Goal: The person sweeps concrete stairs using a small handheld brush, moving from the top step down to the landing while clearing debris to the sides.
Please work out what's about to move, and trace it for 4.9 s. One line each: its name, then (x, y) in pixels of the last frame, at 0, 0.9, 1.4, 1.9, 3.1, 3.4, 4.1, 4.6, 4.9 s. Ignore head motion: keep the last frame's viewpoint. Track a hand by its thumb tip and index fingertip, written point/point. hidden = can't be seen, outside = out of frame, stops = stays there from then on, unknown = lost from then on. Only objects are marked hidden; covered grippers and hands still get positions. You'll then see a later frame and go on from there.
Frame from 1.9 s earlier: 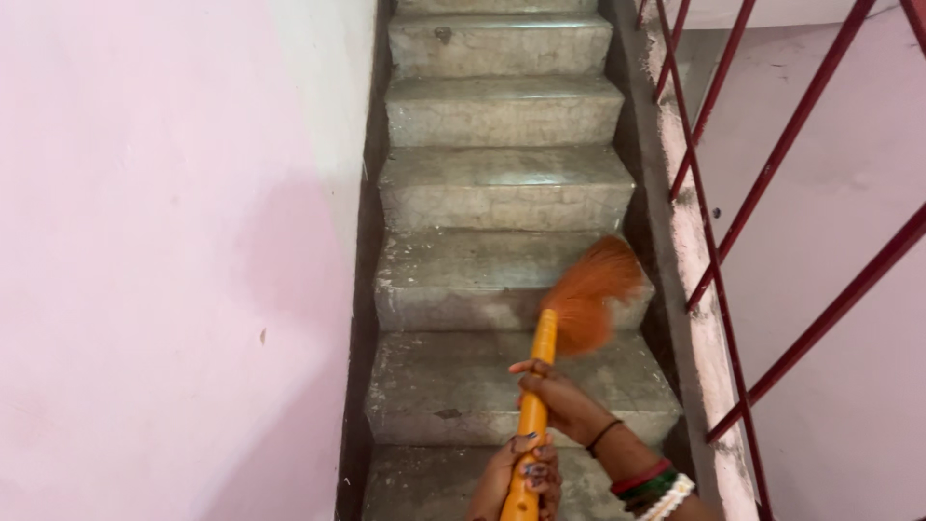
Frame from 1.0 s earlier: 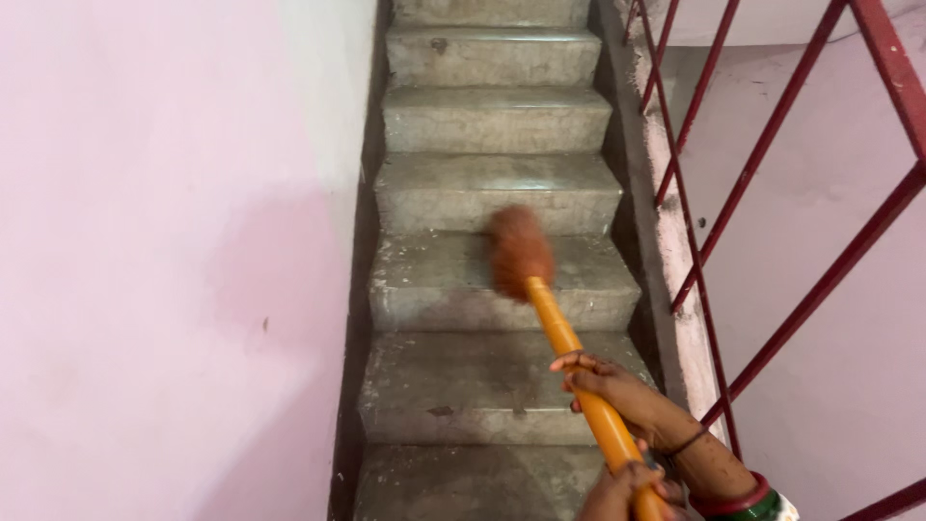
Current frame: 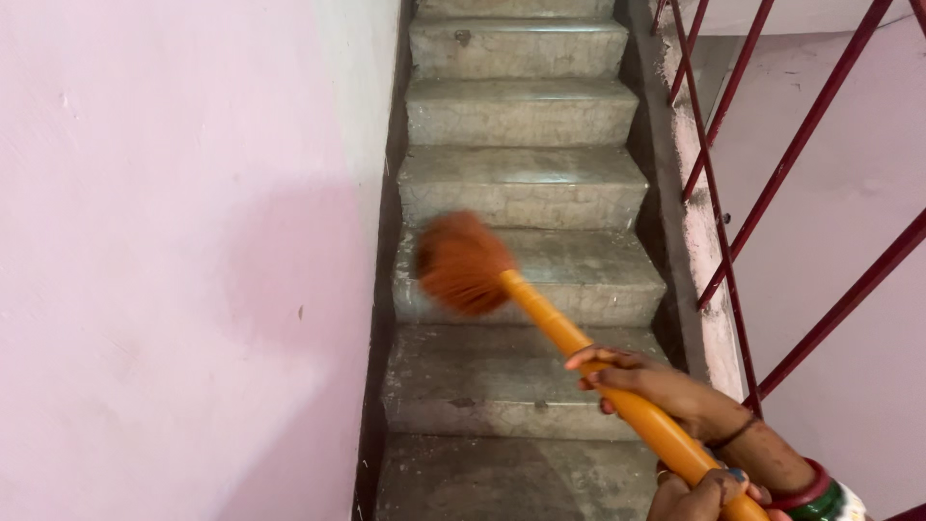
orange-handled broom with rust-colored bristles: (564, 336) (477, 359) (639, 217) (582, 185) (503, 184) (481, 154) (609, 213) (512, 194) (586, 137)
left hand: (719, 468)/(700, 450) (612, 443)/(605, 442) (679, 304)/(678, 306) (629, 216)/(631, 225) (519, 243)/(527, 247) (556, 195)/(571, 204) (632, 286)/(634, 290) (577, 255)/(583, 266) (702, 197)/(695, 206)
right hand: (590, 376)/(569, 374) (504, 394)/(486, 394) (628, 246)/(615, 241) (577, 206)/(565, 206) (496, 206)/(488, 206) (494, 170)/(481, 177) (603, 232)/(595, 234) (521, 215)/(510, 220) (597, 169)/(585, 174)

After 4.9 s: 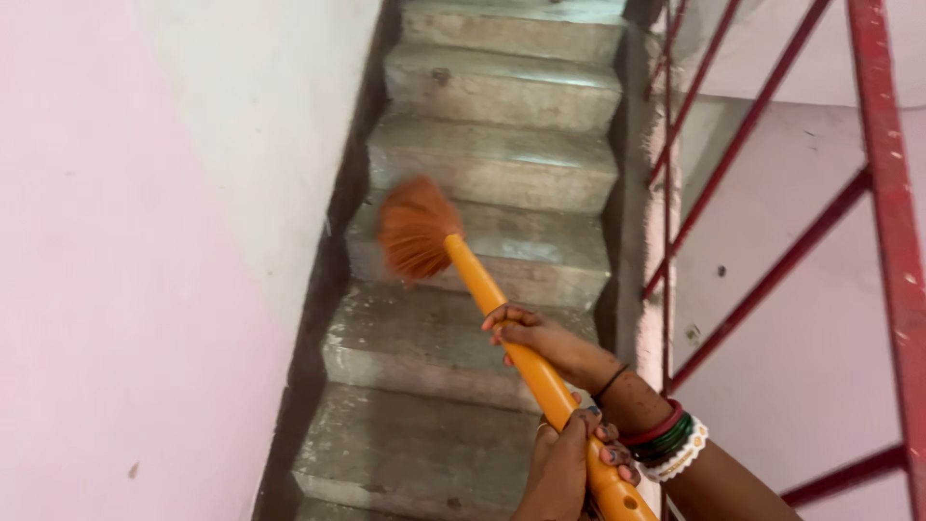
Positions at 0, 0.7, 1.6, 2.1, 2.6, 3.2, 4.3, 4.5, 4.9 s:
orange-handled broom with rust-colored bristles: (489, 297) (441, 313) (530, 350) (423, 331) (540, 327) (413, 335) (423, 296) (415, 292) (569, 290)
left hand: (594, 411)/(588, 413) (429, 383)/(439, 390) (519, 398)/(519, 412) (469, 396)/(471, 412) (516, 389)/(517, 406) (454, 408)/(464, 423) (452, 347)/(460, 356) (477, 333)/(490, 344) (645, 379)/(657, 400)
right hand: (497, 333)/(487, 332) (417, 339)/(413, 335) (509, 368)/(519, 339) (424, 366)/(411, 339) (510, 352)/(521, 325) (416, 377)/(406, 349) (419, 319)/(411, 307) (425, 311)/(410, 302) (579, 319)/(564, 308)

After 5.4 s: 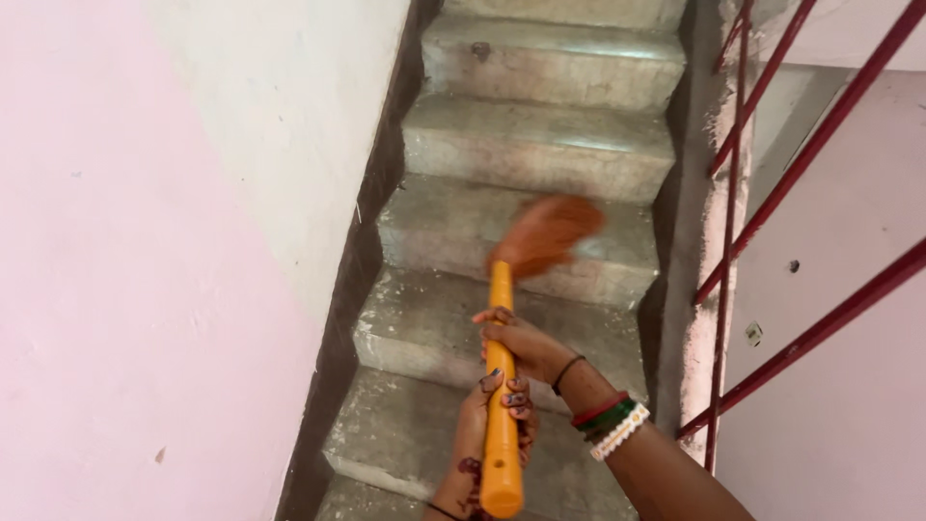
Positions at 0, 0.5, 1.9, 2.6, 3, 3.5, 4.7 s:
orange-handled broom with rust-colored bristles: (501, 304) (517, 222) (500, 86) (467, 86) (662, 78) (536, 151) (568, 142)
left hand: (496, 373)/(507, 389) (616, 314)/(623, 326) (513, 111)/(511, 121) (561, 104)/(575, 110) (786, 114)/(796, 126) (546, 205)/(551, 218) (587, 179)/(588, 189)
right hand: (483, 333)/(474, 321) (527, 255)/(512, 250) (504, 109)/(497, 117) (483, 114)/(472, 122) (673, 107)/(654, 118) (520, 179)/(510, 179) (549, 173)/(540, 172)

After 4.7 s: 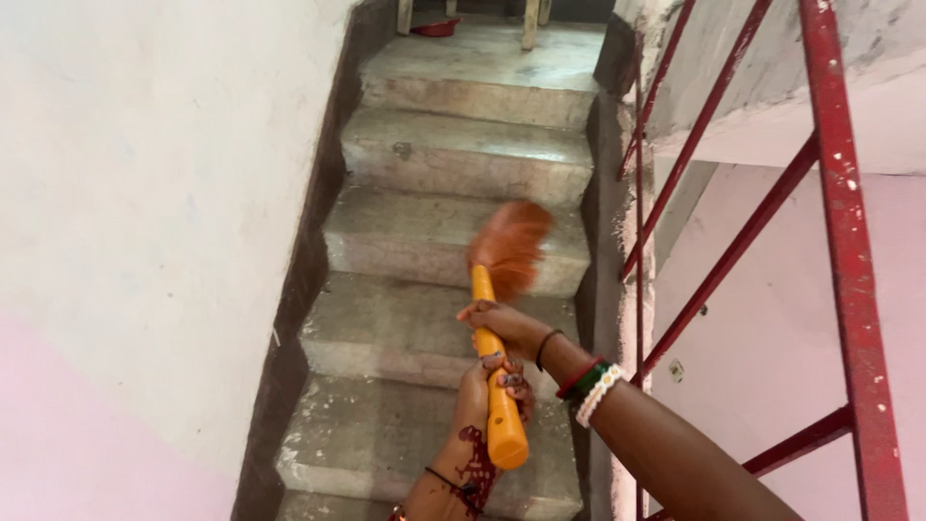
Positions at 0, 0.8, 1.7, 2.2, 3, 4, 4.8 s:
orange-handled broom with rust-colored bristles: (485, 300) (535, 311) (523, 290) (479, 337) (568, 340) (508, 308) (431, 302)
left hand: (503, 354)/(504, 368) (527, 347)/(527, 359) (526, 380)/(530, 396) (475, 415)/(485, 429) (563, 414)/(562, 436) (552, 433)/(555, 419) (447, 369)/(457, 377)
right hand: (471, 320)/(462, 316) (517, 307)/(509, 308) (508, 314)/(502, 291) (463, 363)/(469, 336) (546, 363)/(544, 341) (502, 353)/(491, 332) (421, 334)/(411, 325)

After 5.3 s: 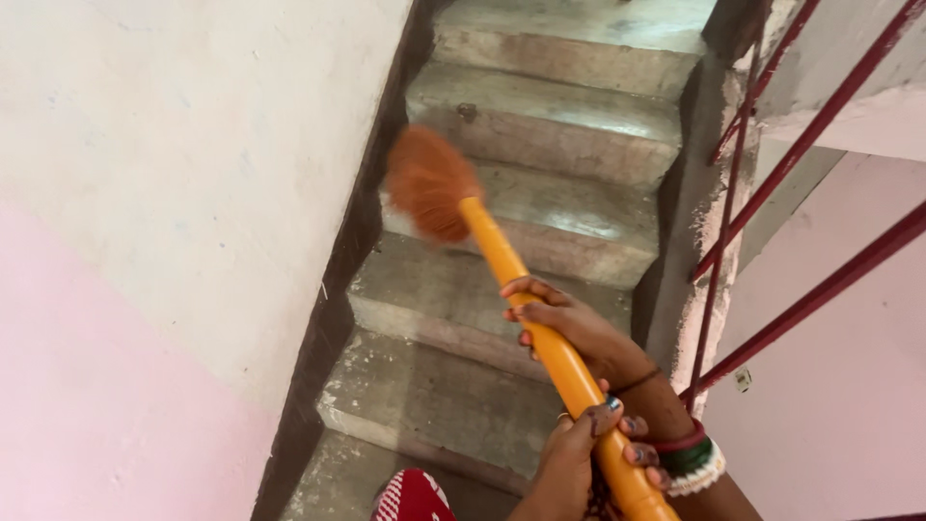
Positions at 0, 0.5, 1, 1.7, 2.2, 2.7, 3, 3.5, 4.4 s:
orange-handled broom with rust-colored bristles: (509, 269) (535, 272) (454, 177) (570, 58) (488, 57) (619, 19) (583, 84) (441, 62) (578, 150)
left hand: (609, 404)/(599, 386) (499, 333)/(511, 342) (501, 221)/(516, 234) (620, 114)/(636, 133) (505, 72)/(516, 78) (721, 84)/(728, 100) (558, 100)/(563, 112) (450, 88)/(466, 95) (574, 212)/(570, 228)
right hand: (518, 313)/(506, 299) (510, 291)/(506, 281) (450, 169)/(439, 168) (572, 80)/(567, 87) (483, 98)/(474, 104) (629, 52)/(613, 59) (567, 109)/(560, 109) (434, 100)/(426, 102) (558, 170)/(549, 169)

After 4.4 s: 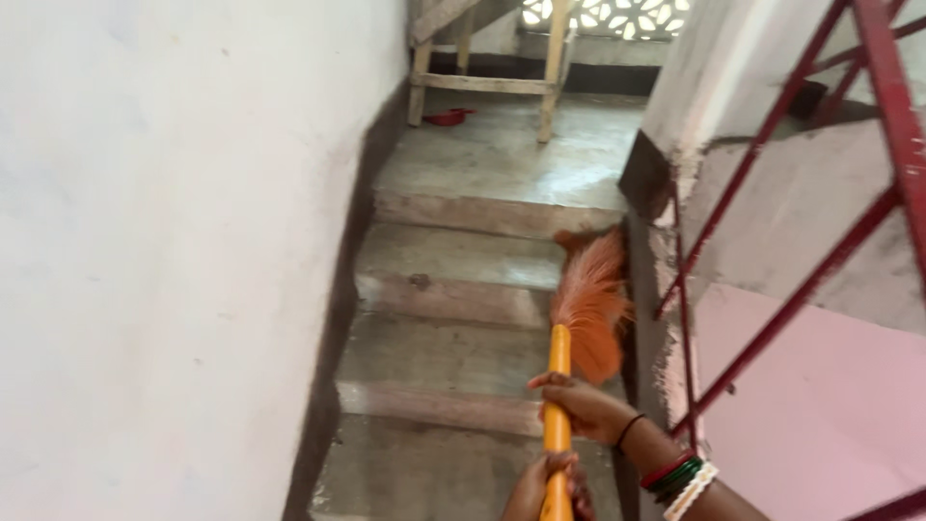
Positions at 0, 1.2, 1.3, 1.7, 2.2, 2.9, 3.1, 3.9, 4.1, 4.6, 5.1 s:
orange-handled broom with rust-colored bristles: (558, 372) (552, 377) (527, 375) (462, 346) (589, 343) (486, 360) (534, 339) (492, 338) (446, 337) (600, 292) (548, 250)
left hand: (571, 453)/(569, 468) (569, 471)/(567, 489) (540, 467)/(541, 483) (526, 445)/(533, 464) (609, 433)/(600, 449) (586, 452)/(583, 457) (633, 465)/(625, 456) (503, 421)/(516, 418) (514, 405)/(524, 413) (748, 411)/(764, 421) (546, 303)/(550, 311)
right hand: (542, 392)/(531, 386) (535, 401)/(530, 388) (512, 399)/(506, 388) (462, 379)/(451, 360) (573, 359)/(570, 336) (497, 390)/(479, 370) (537, 374)/(520, 356) (476, 360)/(467, 348) (447, 364)/(432, 354) (616, 319)/(595, 309) (533, 263)/(527, 257)

